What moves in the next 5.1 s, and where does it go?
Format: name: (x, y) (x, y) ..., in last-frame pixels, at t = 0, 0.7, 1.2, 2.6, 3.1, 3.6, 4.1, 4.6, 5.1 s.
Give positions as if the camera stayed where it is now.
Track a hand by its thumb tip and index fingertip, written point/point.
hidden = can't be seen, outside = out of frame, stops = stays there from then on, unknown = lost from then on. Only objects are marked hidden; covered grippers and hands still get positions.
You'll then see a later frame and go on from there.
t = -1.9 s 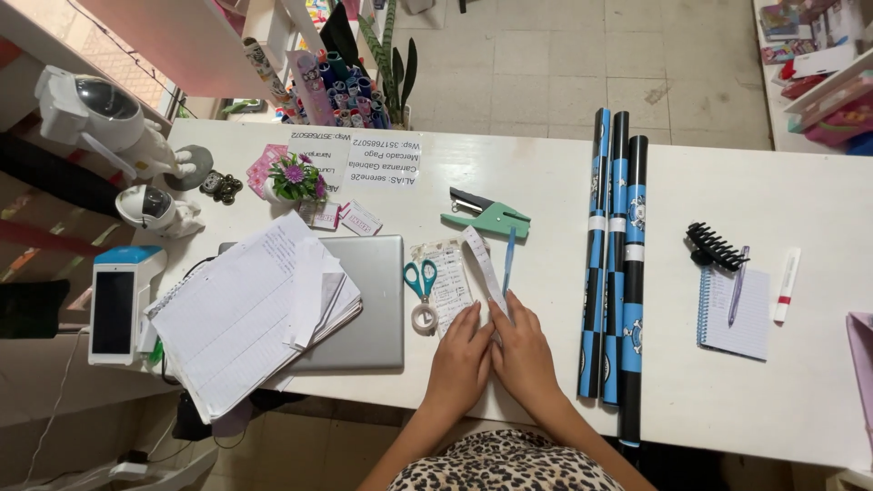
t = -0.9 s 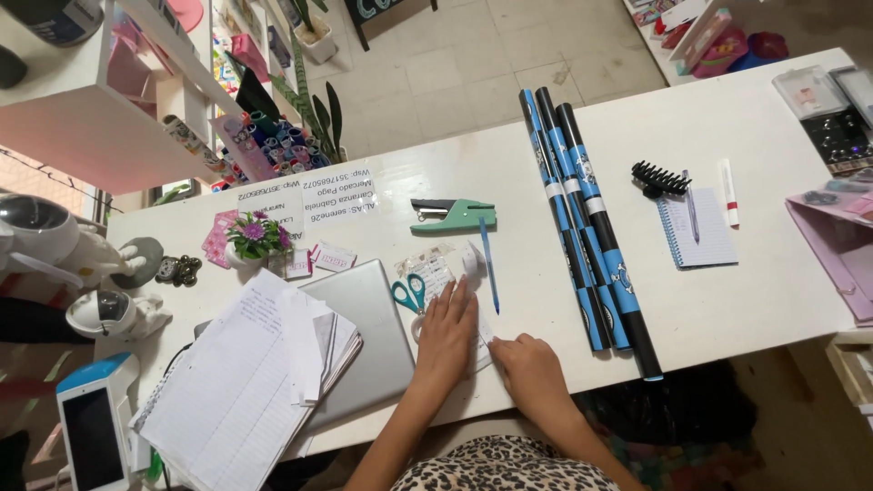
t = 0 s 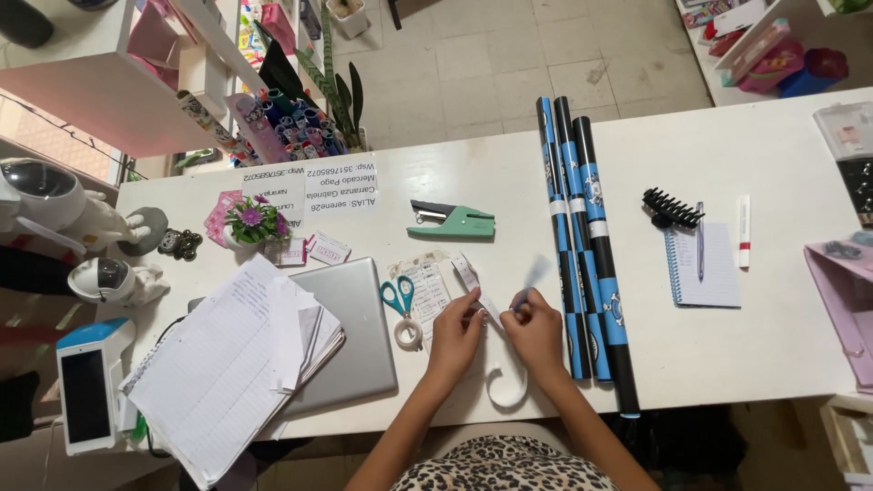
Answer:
blue ballpoint pen: (529, 284) (511, 330) (503, 341) (526, 298) stops
roll of white labels with a loose strip: (471, 281) (468, 279) (475, 258) stops
left hand: (480, 312)/(477, 287) (471, 316)/(482, 296) (486, 321)/(490, 289) (479, 330)/(489, 311) stops
right hand: (512, 317)/(513, 313) (509, 307)/(496, 294) (502, 314)/(493, 302) (485, 295)/(483, 295) (482, 296)/(479, 302) (482, 296)/(478, 302) (480, 296)/(477, 300) (481, 294)/(478, 300) (484, 294)/(483, 303)

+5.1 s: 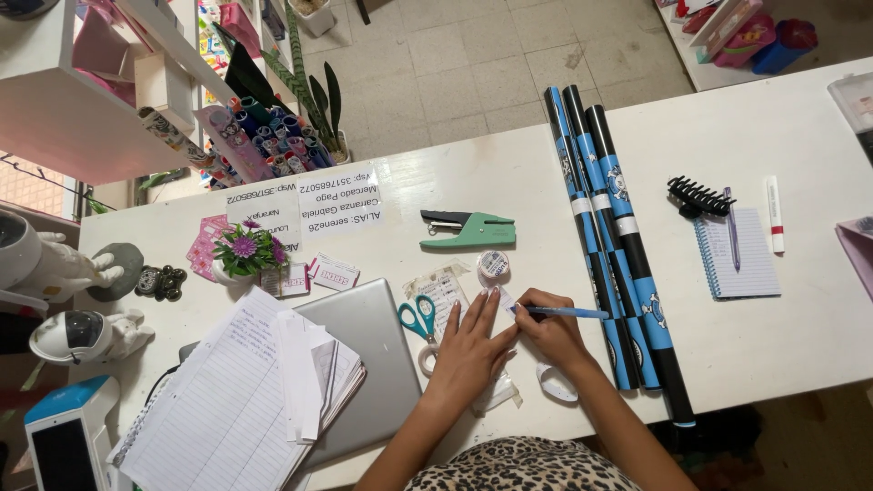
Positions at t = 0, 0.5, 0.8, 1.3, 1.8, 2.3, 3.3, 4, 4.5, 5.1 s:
blue ballpoint pen: (561, 312) (563, 311) (563, 311) (562, 311) (562, 289) (536, 274) (536, 259) stops
roll of white labels with a loose strip: (495, 271) (494, 271) (495, 271) (494, 272) (491, 272) (497, 273) (499, 291) (501, 291) (495, 288) (508, 299)
left hand: (509, 348)/(518, 320) (510, 346)/(520, 321) (510, 347)/(522, 319) (510, 347)/(522, 320) (510, 345)/(523, 318) (499, 333)/(505, 312) (488, 309)/(474, 293) (486, 316)/(481, 294) (488, 311)/(490, 300) (595, 382)/(607, 348)
right hand: (516, 309)/(517, 318) (517, 307)/(516, 317) (518, 306)/(517, 316) (517, 305)/(517, 316) (523, 296)/(519, 309) (535, 308)/(538, 291) (503, 327)/(504, 302) (498, 328)/(495, 320) (507, 320)/(504, 311) (615, 304)/(611, 283)

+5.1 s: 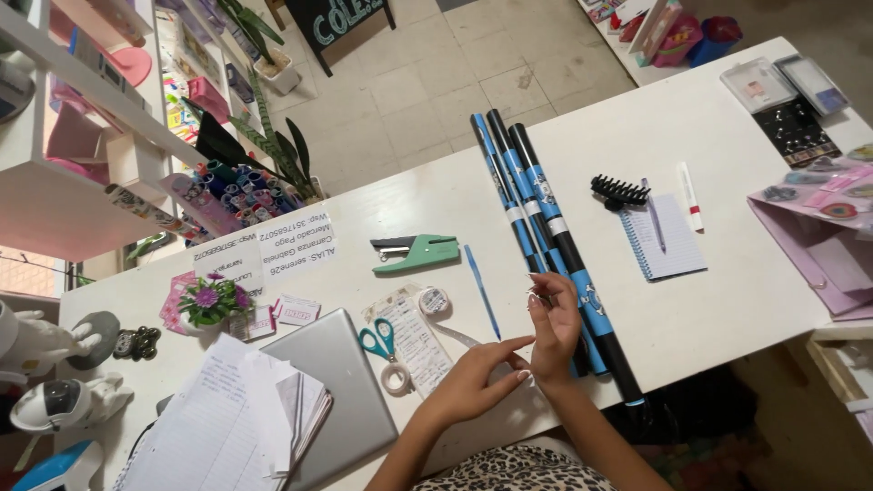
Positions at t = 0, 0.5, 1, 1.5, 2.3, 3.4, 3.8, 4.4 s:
blue and black wrapping paper roll: (522, 239) (522, 239) (519, 241) (513, 236) (489, 256) (491, 247) (499, 248) (513, 263)
left hand: (526, 372)/(537, 340) (515, 330)/(518, 329) (512, 316)/(516, 309) (509, 277)/(510, 276) (488, 273)/(475, 243) (487, 274)/(487, 249) (490, 273)/(499, 249) (518, 310)/(513, 283)
right hand: (535, 298)/(532, 280) (531, 285)/(555, 241) (532, 288)/(552, 251) (533, 300)/(561, 264) (510, 262)/(505, 257) (501, 267)/(524, 241) (518, 262)/(515, 253) (512, 290)/(508, 274)

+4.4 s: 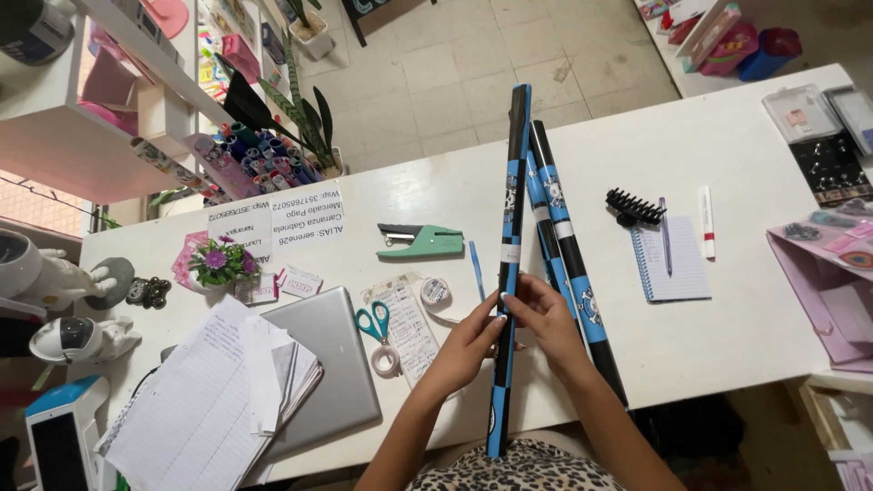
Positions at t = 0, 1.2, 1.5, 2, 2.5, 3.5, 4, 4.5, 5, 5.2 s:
blue ballpoint pen: (477, 271) (477, 271) (477, 271) (477, 271) (477, 271) (477, 271) (477, 271) (465, 275) (475, 302) (477, 292)
roll of white labels with a loose strip: (436, 295) (478, 311) (464, 320) (446, 300) (447, 281) stops
blue and black wrapping paper roll: (509, 269) (527, 275) stops
left hand: (506, 317)/(506, 289) (465, 311)/(470, 305) (454, 309)/(456, 297) (452, 301)/(458, 296) (457, 309)/(448, 299) (447, 334)/(462, 315) (452, 340)/(463, 315) (448, 344)/(457, 317) stops
right hand: (504, 295)/(503, 278) (496, 319)/(472, 293) (476, 321)/(469, 322) (473, 349)/(469, 344) (475, 337)/(471, 336) (480, 339)/(482, 346) (474, 325)/(485, 343) (475, 315)/(481, 314) (456, 312)/(454, 308) (465, 312)/(464, 315)

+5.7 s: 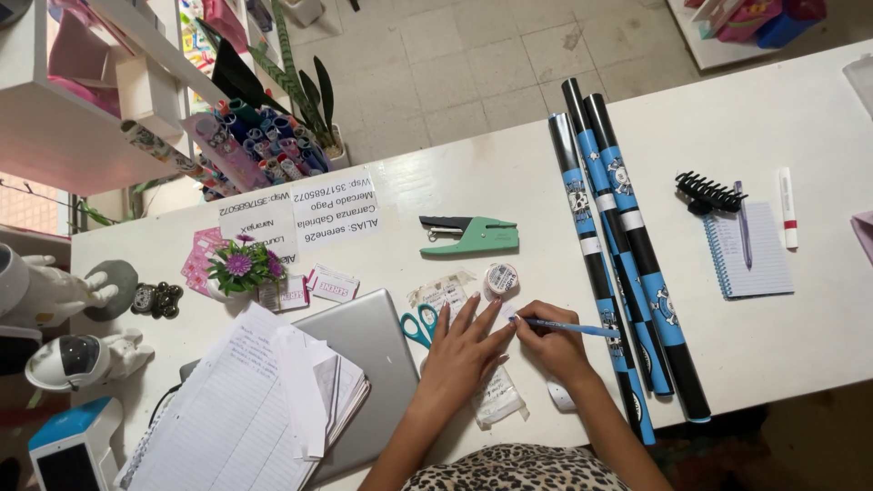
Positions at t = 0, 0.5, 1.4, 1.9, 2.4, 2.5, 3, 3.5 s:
blue ballpoint pen: (566, 327) (561, 325) (563, 328) (563, 328) (564, 326) (563, 327) (567, 327) (573, 304)

